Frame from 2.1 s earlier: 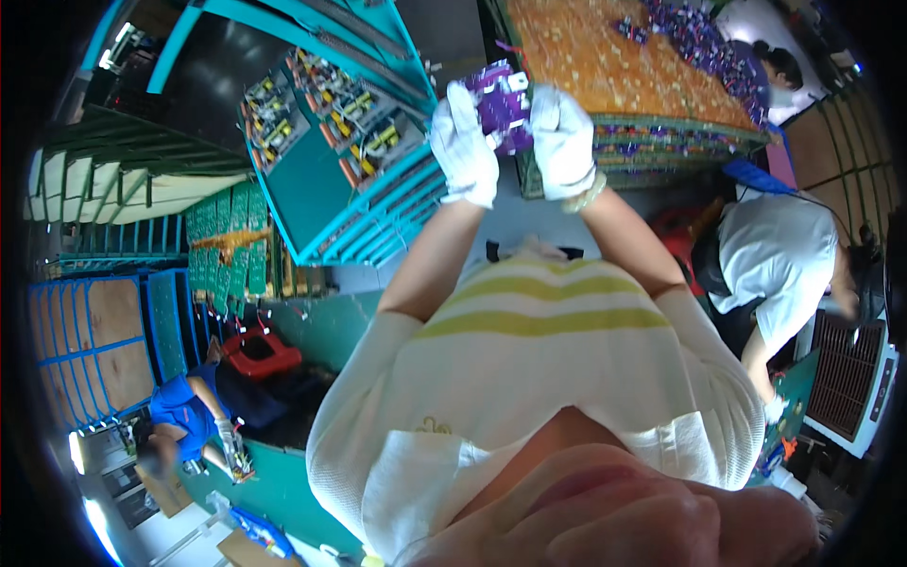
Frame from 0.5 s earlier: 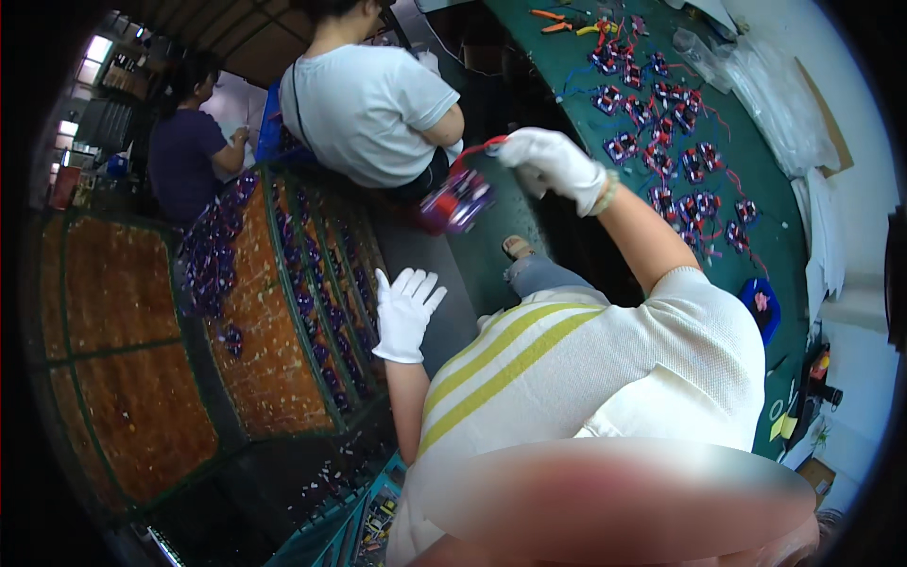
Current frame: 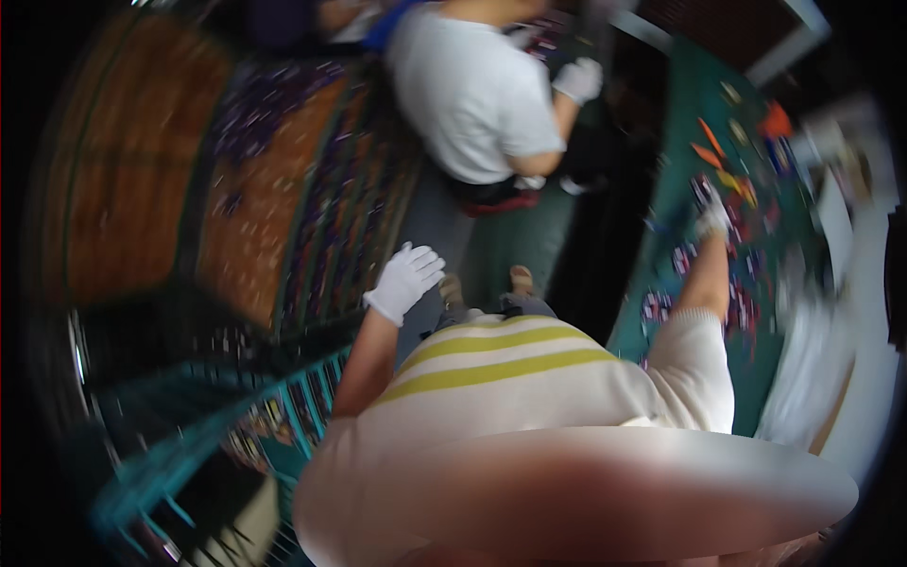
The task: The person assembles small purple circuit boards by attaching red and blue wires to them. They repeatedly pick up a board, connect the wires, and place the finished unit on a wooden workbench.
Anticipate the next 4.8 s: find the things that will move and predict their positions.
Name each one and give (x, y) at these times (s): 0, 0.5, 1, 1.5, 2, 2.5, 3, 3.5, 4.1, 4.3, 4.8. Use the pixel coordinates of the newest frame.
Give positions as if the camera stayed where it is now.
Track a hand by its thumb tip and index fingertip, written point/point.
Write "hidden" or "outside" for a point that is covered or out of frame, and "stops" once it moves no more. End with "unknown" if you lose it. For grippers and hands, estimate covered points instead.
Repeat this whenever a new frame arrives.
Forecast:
purple circuit board with wires: (704, 193) (686, 180) stops
purple circuit board with wires: (231, 203) (231, 203) (238, 211) (218, 236) (279, 255) (276, 334) (273, 355) (275, 352) (296, 367) (312, 374) (338, 374)
left hand: (436, 281)/(445, 277) (306, 256)/(304, 257) (238, 209)/(235, 214) (195, 244)/(213, 231) (251, 270)/(267, 261) (240, 343)/(254, 334) (233, 364)/(243, 350) (242, 344)/(248, 334) (257, 350)/(272, 337) (285, 354)/(288, 339) (303, 358)/(293, 331)
right hand: (710, 193)/(704, 186) (721, 205)/(727, 221) (510, 189)/(499, 187) (221, 207)/(212, 249) (300, 276)/(272, 296) (318, 358)/(296, 343) (287, 362)/(268, 353) (293, 348)/(278, 364) (330, 380)/(304, 379) (312, 344)/(287, 318) (316, 343)/(313, 341)

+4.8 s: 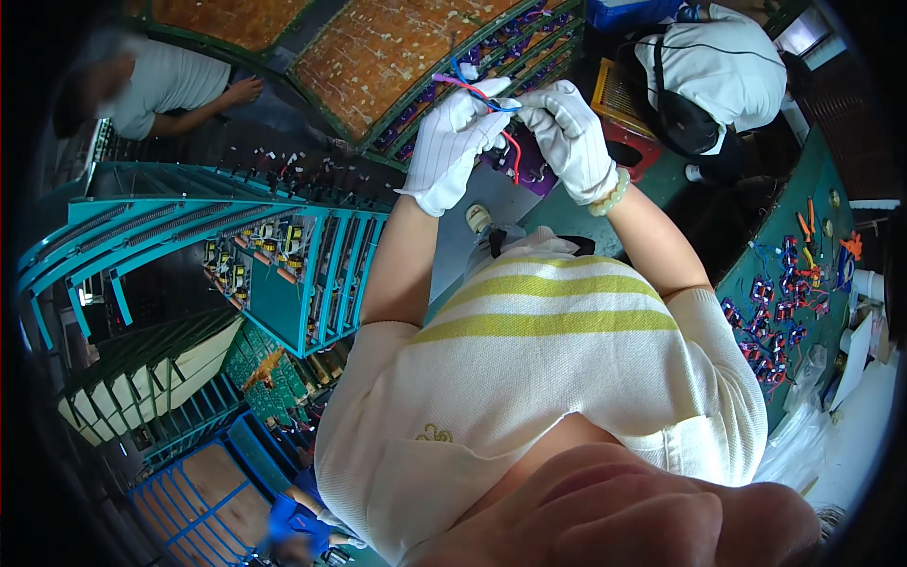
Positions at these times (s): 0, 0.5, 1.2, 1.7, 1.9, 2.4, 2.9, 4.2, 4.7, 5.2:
purple circuit board with wires: (523, 159) (553, 124) (554, 127) (539, 143) (486, 117) (530, 119) (575, 110) (552, 74) (525, 18) outside
left hand: (504, 112)/(505, 84) (427, 83)/(445, 77) (488, 105)/(525, 98) (499, 81)/(547, 97) (437, 84)/(481, 69) (484, 78)/(540, 72) (536, 72)/(569, 78) (499, 37)/(524, 51) outside/(529, 4) (546, 12)/(559, 10)
right hand: (524, 112)/(526, 106) (633, 83)/(621, 93) (652, 60)/(644, 105) (588, 59)/(582, 86) (550, 114)/(567, 98) (544, 98)/(555, 95) (606, 89)/(598, 72) (591, 58)/(573, 75) (555, 23)/(601, 0) (574, 63)/(581, 74)

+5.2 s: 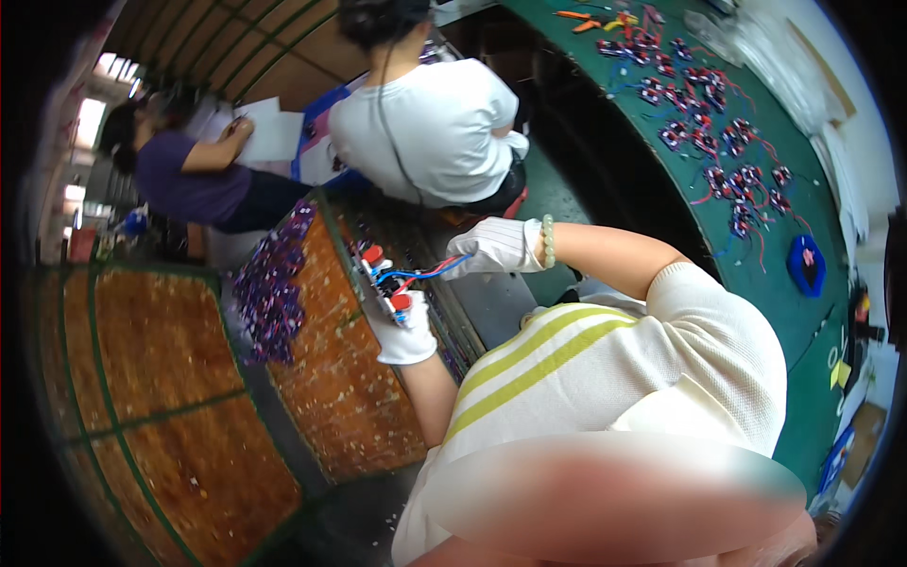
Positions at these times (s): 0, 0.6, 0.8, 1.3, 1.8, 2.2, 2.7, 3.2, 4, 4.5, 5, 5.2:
purple circuit board with wires: (380, 283) (598, 53) (564, 44) (575, 42) (575, 42) (575, 42) (575, 42) (575, 42) hidden hidden hidden hidden
purple circuit board with wires: hidden hidden hidden hidden hidden hidden hidden (308, 303) (333, 338) (337, 331) (311, 365) (317, 394)
small bunch of purple wired circuit boards: hidden hidden hidden hidden hidden hidden hidden (310, 323) (357, 414) (362, 412) stops
left hand: (389, 282)/(382, 260) (446, 222)/(473, 210) (452, 245)/(476, 231) (434, 295)/(439, 273) (339, 310)/(353, 294) (289, 309)/(286, 339) (279, 273)/(278, 287) (285, 297)/(288, 308) (344, 409)/(334, 425) (347, 408)/(338, 415) (351, 378)/(300, 415) (334, 373)/(286, 396)
right hand: (456, 277)/(462, 268) (597, 62)/(602, 64) (572, 44)/(576, 50) (588, 32)/(603, 33) (570, 147)/(577, 147) (483, 226)/(482, 222) (481, 238)/(476, 233) (481, 247)/(483, 239) (375, 315)/(371, 310) (354, 348)/(339, 340) (298, 346)/(306, 352) (298, 365)/(306, 377)

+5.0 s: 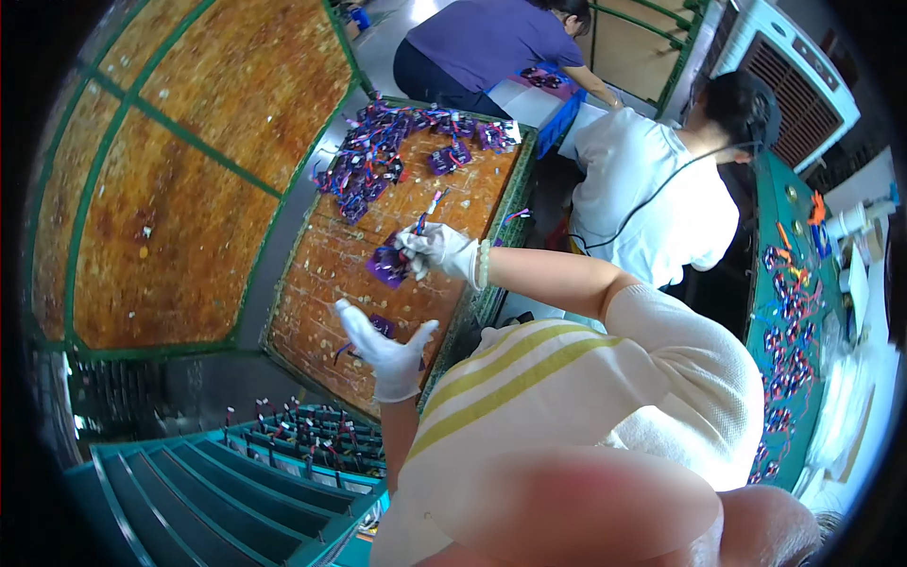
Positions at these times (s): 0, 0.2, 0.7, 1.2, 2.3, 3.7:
purple circuit board with wires: (390, 262) (392, 307) (425, 290) (429, 280) (465, 190) (456, 205)
left hand: (430, 322)/(349, 306) (428, 305)/(360, 278) (438, 293)/(423, 281) (416, 255)/(417, 226) (457, 184)/(449, 178) (443, 209)/(433, 190)
right hand: (402, 236)/(398, 247) (410, 267)/(399, 281) (493, 262)/(452, 269) (479, 237)/(456, 230) (488, 189)/(476, 171) (476, 211)/(461, 195)

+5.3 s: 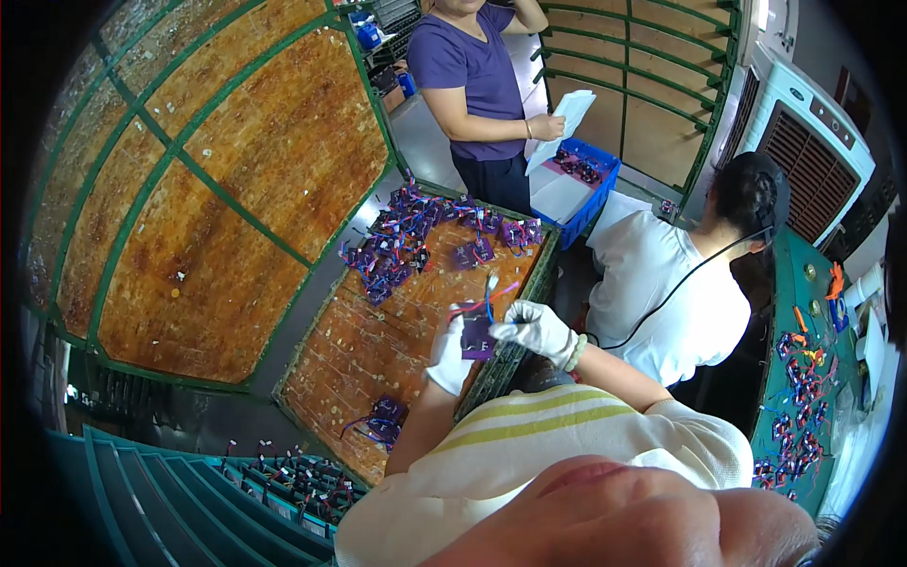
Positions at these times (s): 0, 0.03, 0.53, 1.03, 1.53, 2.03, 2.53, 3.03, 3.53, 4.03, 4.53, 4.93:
purple circuit board with wires: (478, 336) (480, 338) (483, 337) (487, 348) (497, 350) (509, 368) (517, 355) (465, 321) (467, 327) (475, 330) (480, 305) (475, 312)
left hand: (461, 309)/(475, 306) (466, 310)/(475, 307) (452, 314)/(478, 310) (433, 314)/(486, 310) (478, 327)/(494, 316) (507, 351)/(522, 334) (518, 340)/(528, 338) (445, 296)/(462, 296) (447, 299)/(469, 292) (441, 300)/(478, 289) (432, 305)/(429, 286) (429, 300)/(441, 299)
right hand: (498, 329)/(508, 328) (498, 324)/(507, 325) (514, 307)/(526, 321) (542, 271)/(542, 286) (533, 237)/(534, 279) (458, 327)/(465, 331) (482, 258)/(474, 259) (491, 288)/(489, 271) (470, 309)/(469, 299) (489, 302)/(476, 288) (498, 276)/(490, 268) (497, 282)/(486, 270)

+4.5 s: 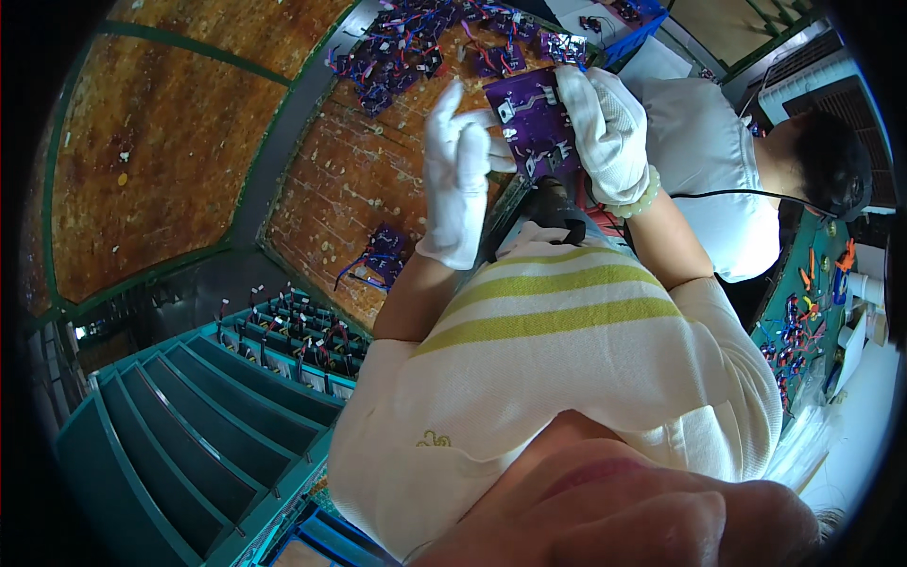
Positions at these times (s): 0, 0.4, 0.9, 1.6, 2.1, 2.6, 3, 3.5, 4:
purple circuit board with wires: (537, 123) (527, 131) (498, 103) (490, 131) (508, 129) (534, 128) (548, 131) (560, 175) (785, 335)
left hand: (469, 116)/(456, 89) (463, 108)/(479, 108) (436, 105)/(451, 107) (416, 119)/(441, 122) (502, 150)/(480, 117) (517, 162)/(501, 128) (536, 169)/(525, 133) (541, 191)/(572, 170) (696, 231)/(708, 236)
right hand: (570, 90)/(559, 76) (562, 96)/(546, 77) (518, 148)/(538, 107) (543, 142)/(537, 140) (552, 144)/(546, 134) (578, 145)/(573, 145) (607, 135)/(580, 142) (593, 234)/(586, 229) (807, 338)/(797, 330)

